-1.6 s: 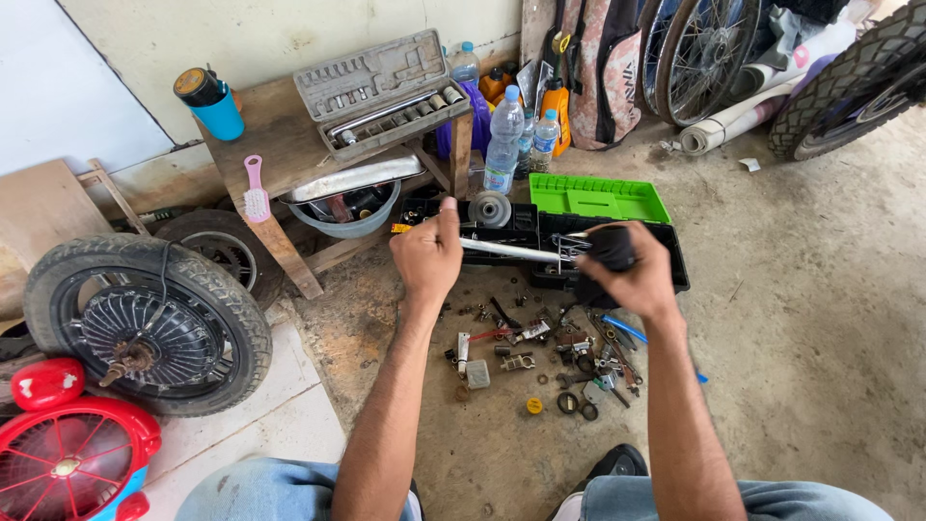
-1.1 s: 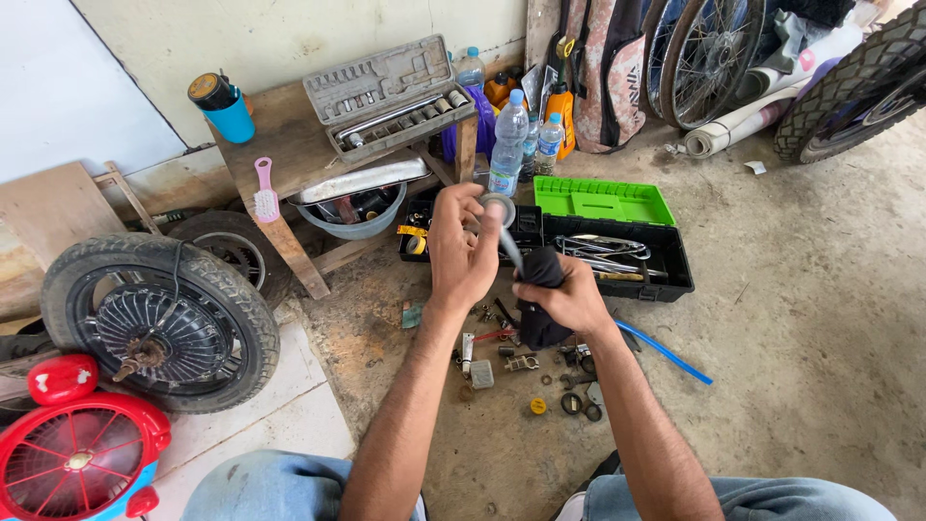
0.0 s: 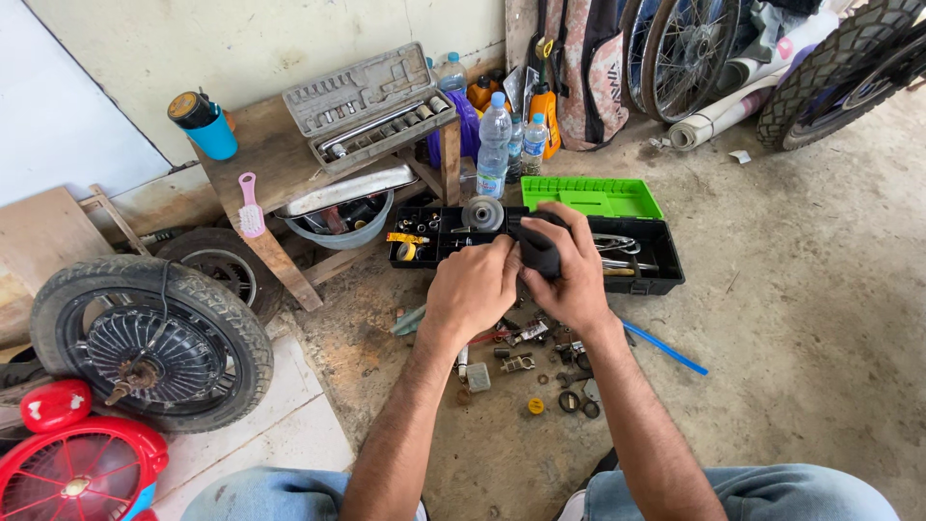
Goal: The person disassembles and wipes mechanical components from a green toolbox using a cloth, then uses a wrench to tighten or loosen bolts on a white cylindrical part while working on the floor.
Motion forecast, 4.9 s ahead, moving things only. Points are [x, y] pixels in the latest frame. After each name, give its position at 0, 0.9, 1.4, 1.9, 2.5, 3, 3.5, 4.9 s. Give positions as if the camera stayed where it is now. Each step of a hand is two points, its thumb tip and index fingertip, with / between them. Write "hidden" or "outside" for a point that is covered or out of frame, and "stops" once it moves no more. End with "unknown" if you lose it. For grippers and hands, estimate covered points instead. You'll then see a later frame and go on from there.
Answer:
L-shaped metal socket wrench: hidden [534, 267] [493, 312] [429, 262] [409, 286] [456, 305] [505, 232] [581, 251]
black cloth: [540, 250] [559, 283] [553, 276] [487, 307] [537, 307] [540, 371] stops
left hand: [516, 251]/[505, 262] [524, 265]/[524, 283] [484, 246]/[503, 272] [375, 228]/[411, 245] [364, 238]/[380, 236] [440, 264]/[456, 266] [477, 211]/[494, 205] [557, 246]/[554, 249]
right hand: [526, 265]/[529, 221] [548, 282]/[543, 268] [561, 261]/[552, 245] [471, 307]/[470, 290] [539, 291]/[540, 291] [521, 331]/[540, 319] [526, 268]/[527, 273] [604, 256]/[601, 249]

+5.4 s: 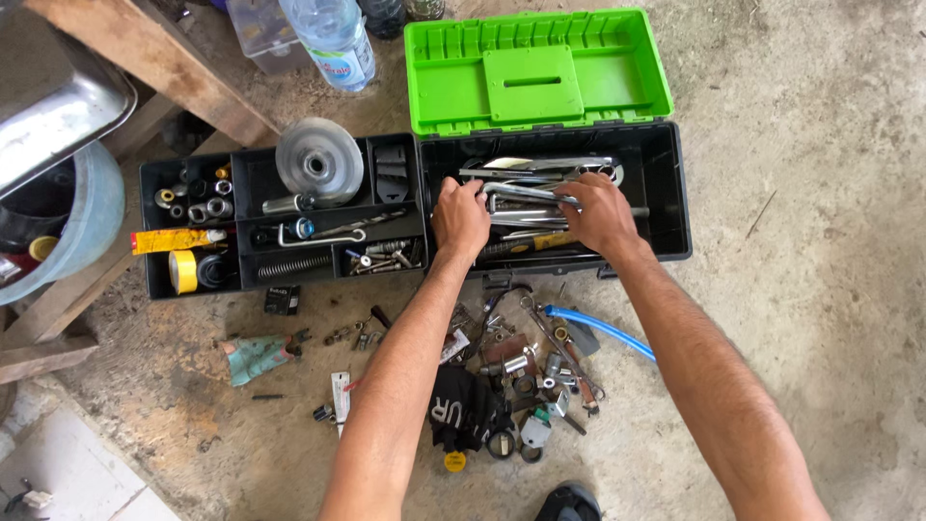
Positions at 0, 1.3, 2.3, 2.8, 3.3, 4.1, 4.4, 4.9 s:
short steel socket: [394, 394] [394, 394] [405, 349] [315, 409] [237, 488] [261, 403] [263, 393] [235, 399]
red toothbrush: [381, 361] [381, 361] [381, 361] [381, 361] [381, 361] [381, 361] [386, 355] [448, 340]
left hand: [484, 195]/[480, 185] [348, 291]/[344, 287] [309, 345]/[305, 339] [311, 386]/[315, 367] [225, 459]/[249, 433] [282, 401]/[274, 378] [283, 394]/[277, 372] [252, 394]/[268, 361]
right hand: [563, 206]/[560, 193] [456, 360]/[442, 327] [396, 355]/[403, 336] [339, 397]/[342, 364] [409, 383]/[422, 344] [429, 352]/[425, 327] [428, 340]/[422, 327] [461, 304]/[455, 295]

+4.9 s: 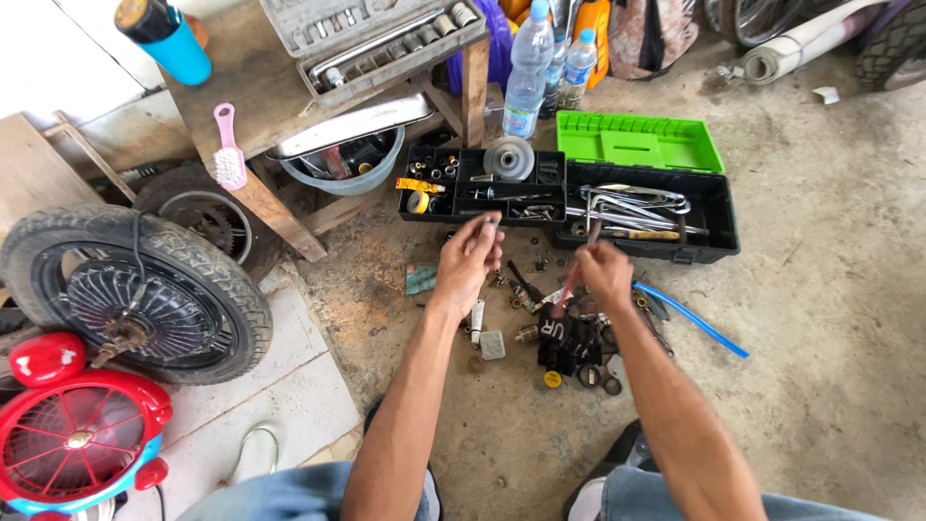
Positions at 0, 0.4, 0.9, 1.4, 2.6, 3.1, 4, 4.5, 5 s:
short steel socket: [489, 226] [523, 195] [532, 232] [509, 227] [523, 256] [546, 250] [537, 254] [531, 240] [525, 234]
red toothbrush: [577, 268] [630, 227] [555, 249] [579, 248] [551, 273] [606, 234] [577, 248] [592, 253] [591, 260]
left hand: [491, 232]/[500, 220] [530, 191]/[525, 181] [533, 222]/[540, 223] [486, 208]/[510, 226] [502, 212]/[534, 253] [534, 226]/[533, 245] [552, 239]/[533, 216] [533, 227]/[534, 217] [503, 207]/[524, 228]
right hand: [583, 255]/[577, 252] [619, 219]/[600, 203] [568, 256]/[546, 288] [588, 250]/[571, 283] [568, 272]/[562, 293] [595, 239]/[559, 252] [596, 251]/[566, 280] [607, 253]/[576, 276] [601, 254]/[577, 279]

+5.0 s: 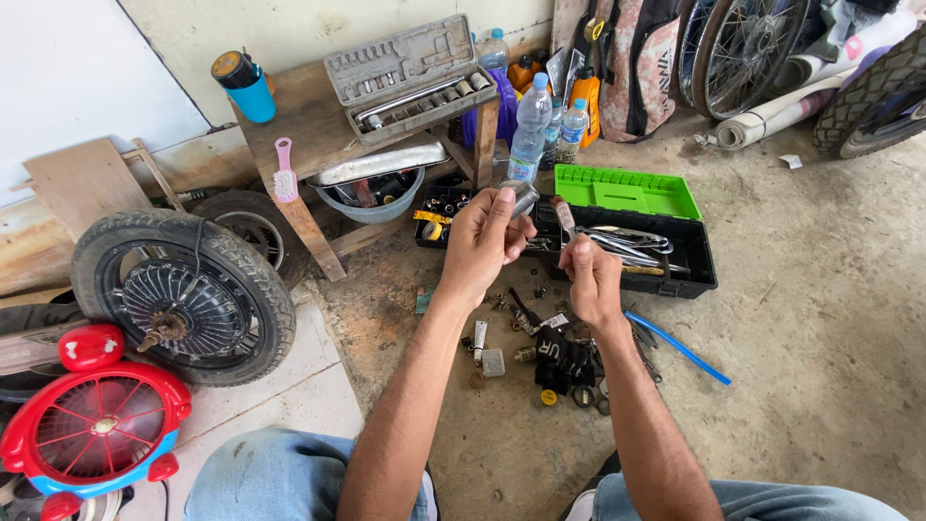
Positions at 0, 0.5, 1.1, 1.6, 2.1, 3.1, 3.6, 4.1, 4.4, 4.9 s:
black cloth: [563, 360] [563, 360] [563, 360] [563, 360] [563, 360] [563, 360] [563, 360] [563, 360] [561, 353] [561, 274]
short steel socket: [522, 201] [520, 207] [525, 213] [556, 222] [543, 208] [514, 192] [480, 256] [467, 287] [472, 286] [518, 282]
red toothbrush: [574, 242] [567, 246] [586, 246] [617, 219] [573, 221] [561, 241] [531, 322] [511, 376] stops
left hand: [505, 193]/[521, 214] [497, 190]/[524, 234] [506, 192]/[520, 243] [559, 236]/[549, 212] [550, 217]/[540, 193] [521, 202]/[509, 182] [493, 259]/[483, 250] [478, 290]/[472, 284] [481, 288]/[481, 283] [538, 277]/[532, 273]
right hand: [583, 239]/[565, 266] [576, 245]/[563, 269] [597, 242]/[569, 267] [580, 223]/[568, 214] [585, 227]/[549, 240] [568, 242]/[548, 261] [527, 318]/[533, 317] [529, 352]/[557, 341] [554, 357]/[571, 355] [589, 280]/[586, 265]

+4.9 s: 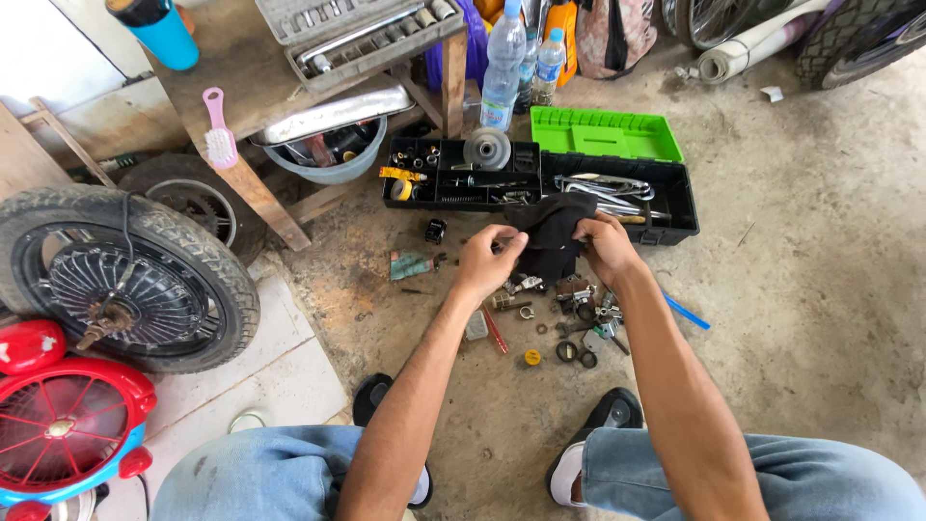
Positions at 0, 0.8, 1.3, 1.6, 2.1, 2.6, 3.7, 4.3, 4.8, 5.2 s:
black cloth: [550, 234] [555, 267] [564, 250] [594, 239] [584, 337] [617, 349] [592, 335] [616, 320] [630, 286] [625, 287]
short steel socket: [502, 242] [483, 230] [471, 223] [504, 218] hidden hidden hidden hidden [570, 213] [557, 210]
left hand: [524, 236]/[516, 230] [548, 227]/[530, 208] [466, 207]/[467, 207] [502, 197]/[495, 209] [516, 206]/[515, 213] [543, 238]/[532, 235] [542, 220]/[528, 216] [551, 208]/[568, 226] [577, 228]/[564, 228] [572, 219]/[560, 205]
right hand: [576, 234]/[572, 218] [557, 220]/[541, 186] [556, 211]/[568, 194] [590, 191]/[604, 173] [534, 261]/[538, 210] [561, 223]/[538, 211] [559, 236]/[558, 205] [579, 234]/[590, 206] [603, 219]/[610, 197] [592, 219]/[601, 193]

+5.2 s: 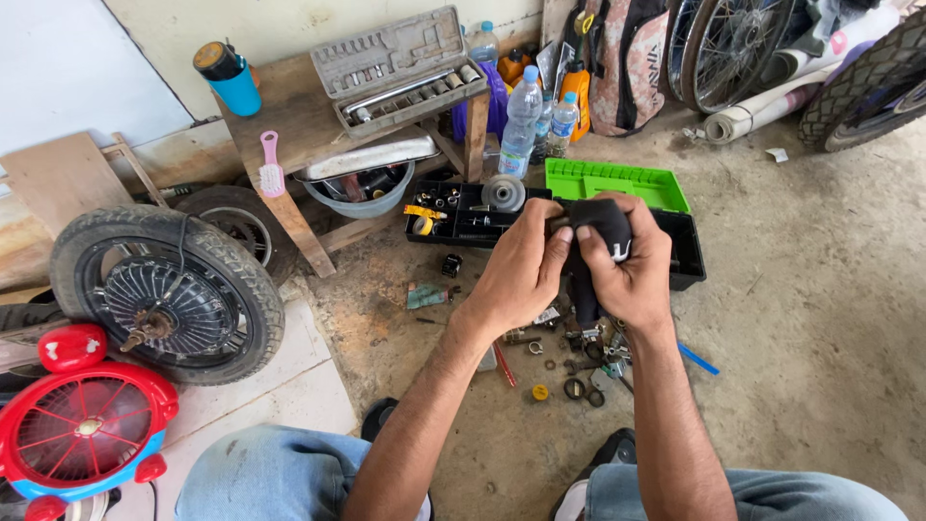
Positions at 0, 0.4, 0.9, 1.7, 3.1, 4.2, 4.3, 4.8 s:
black cloth: [595, 246] [588, 249] [610, 240] [533, 265] [566, 306] [557, 348] [555, 357] [552, 334]
short steel socket: [557, 224] [549, 223] [539, 222] hidden [523, 251] [496, 261] [499, 257] [490, 213]
left hand: [568, 227]/[559, 218] [559, 224]/[565, 254] [535, 219]/[546, 207] [514, 213]/[510, 228] [513, 225]/[507, 243] [499, 264]/[502, 259] [503, 262]/[503, 256] [496, 228]/[491, 207]
right hand: [586, 230]/[594, 209] [578, 236]/[584, 214] [634, 208]/[622, 193] [528, 250]/[530, 223] [546, 254]/[529, 243] [555, 325]/[571, 312] [554, 321]/[574, 310] [510, 207]/[497, 199]

